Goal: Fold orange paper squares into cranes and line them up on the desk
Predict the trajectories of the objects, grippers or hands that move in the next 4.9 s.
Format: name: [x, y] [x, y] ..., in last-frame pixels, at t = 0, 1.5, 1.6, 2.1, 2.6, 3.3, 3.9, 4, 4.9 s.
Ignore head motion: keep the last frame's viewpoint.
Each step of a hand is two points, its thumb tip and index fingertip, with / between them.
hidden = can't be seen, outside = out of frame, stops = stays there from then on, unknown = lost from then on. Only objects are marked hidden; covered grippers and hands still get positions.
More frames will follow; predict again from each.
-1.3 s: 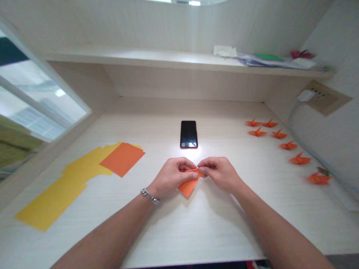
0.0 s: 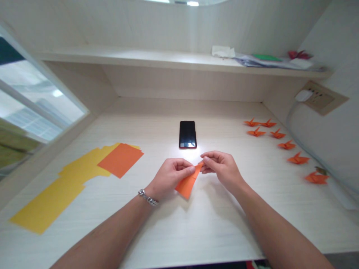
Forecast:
folded orange origami paper: [189, 182] [188, 187] [188, 187] [189, 186] [191, 181] [190, 174] [189, 178] [190, 178] [187, 187]
left hand: [197, 170]/[196, 173] [198, 174]/[196, 174] [198, 174]/[196, 174] [197, 172]/[197, 175] [194, 170]/[199, 165] [192, 164]/[193, 170] [194, 171]/[195, 176] [193, 171]/[193, 176] [193, 175]/[196, 180]
right hand: [204, 158]/[202, 157] [196, 168]/[197, 174] [196, 168]/[197, 173] [197, 168]/[197, 173] [199, 164]/[199, 169] [199, 163]/[200, 167] [199, 174]/[196, 176] [202, 174]/[198, 178] [197, 176]/[198, 178]

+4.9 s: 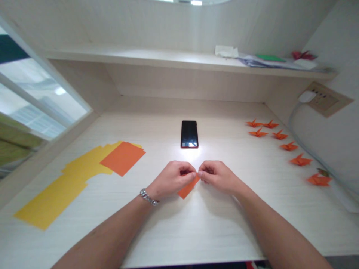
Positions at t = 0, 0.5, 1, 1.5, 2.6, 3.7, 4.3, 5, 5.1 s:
folded orange origami paper: [188, 186] [192, 178] [198, 163] [195, 171] [193, 176] [194, 177] [192, 179] stops
left hand: [195, 174]/[198, 179] [194, 172]/[198, 160] [194, 166]/[191, 169] [192, 168]/[195, 165] [190, 166]/[194, 164] [197, 168]/[198, 171] stops
right hand: [198, 175]/[200, 178] [208, 167]/[211, 171] [206, 157]/[204, 157] [201, 167]/[199, 164] [199, 171]/[196, 168] [200, 166]/[201, 158] [200, 166]/[204, 163] [201, 165]/[203, 160] [201, 165]/[203, 160]

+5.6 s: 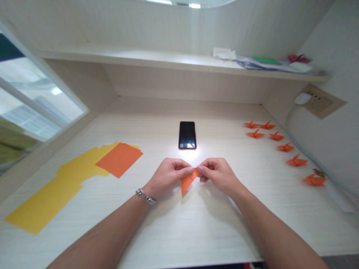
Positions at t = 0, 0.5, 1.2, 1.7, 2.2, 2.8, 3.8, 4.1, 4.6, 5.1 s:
folded orange origami paper: [188, 180] [189, 180] [191, 172] [190, 178] [184, 167] [190, 178] [195, 175] [194, 167] [193, 163] [194, 163]
left hand: [194, 170]/[194, 174] [194, 170]/[195, 173] [191, 162]/[191, 166] [191, 169]/[191, 175] [185, 158]/[183, 164] [192, 171]/[193, 174] [194, 169]/[193, 171] [191, 163]/[188, 159] [197, 175]/[192, 168] [196, 175]/[193, 168]
right hand: [196, 168]/[197, 173] [196, 170]/[197, 176] [199, 164]/[199, 170] [200, 175]/[197, 178] [206, 160]/[204, 166] [197, 173]/[197, 176] [200, 164]/[202, 169] [198, 160]/[195, 167] [194, 168]/[192, 168] [195, 169]/[193, 168]

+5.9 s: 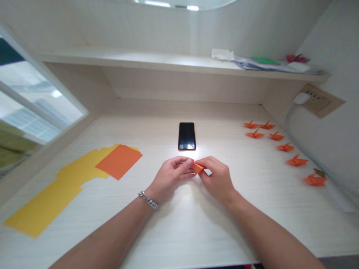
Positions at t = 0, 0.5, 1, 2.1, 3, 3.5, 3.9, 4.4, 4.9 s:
folded orange origami paper: [197, 168] [200, 175] [195, 167] [193, 167] [192, 168] [193, 170] [193, 171] [193, 172] [193, 175]
left hand: [192, 162]/[194, 161] [195, 170]/[195, 167] [191, 163]/[190, 163] [194, 167]/[192, 162] stops
right hand: [202, 169]/[193, 166] [196, 171]/[196, 163] [201, 160]/[197, 158] [198, 165]/[197, 159] [196, 165]/[196, 164] [195, 167]/[197, 163] [197, 165]/[194, 160] [197, 165]/[194, 162] [195, 166]/[194, 166]

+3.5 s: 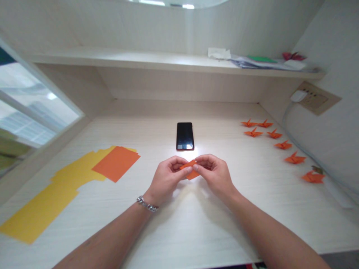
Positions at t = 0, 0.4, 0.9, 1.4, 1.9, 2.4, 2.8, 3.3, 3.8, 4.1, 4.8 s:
left hand: [193, 169]/[189, 166] [192, 168]/[195, 162] [192, 167]/[195, 163] [194, 168]/[196, 168] [193, 169]/[193, 164] [191, 170]/[194, 164] [190, 171]/[196, 166] [193, 169]/[193, 164] [191, 164]/[192, 164] [195, 170]/[190, 175] [193, 168]/[193, 168]
right hand: [194, 167]/[195, 163] [196, 166]/[192, 160] [195, 165]/[192, 162] [193, 166]/[192, 166] [195, 165]/[192, 167] [196, 165]/[192, 165] [196, 165]/[192, 164] [197, 163]/[194, 167] [200, 160]/[198, 164] [199, 161]/[197, 165] [193, 170]/[192, 172]

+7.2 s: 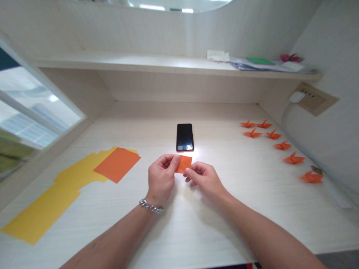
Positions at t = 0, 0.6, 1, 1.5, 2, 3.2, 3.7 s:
left hand: [180, 157]/[179, 158] [183, 159]/[182, 160] [187, 160]/[186, 161] [197, 171]/[192, 167] [189, 163]/[192, 164] [187, 164]/[187, 162] [186, 163]/[185, 161]
right hand: [185, 169]/[187, 176] [191, 163]/[191, 168] [192, 162]/[193, 169] [195, 160]/[195, 166] [194, 161]/[195, 167] [193, 167]/[193, 167] [193, 162]/[194, 171]

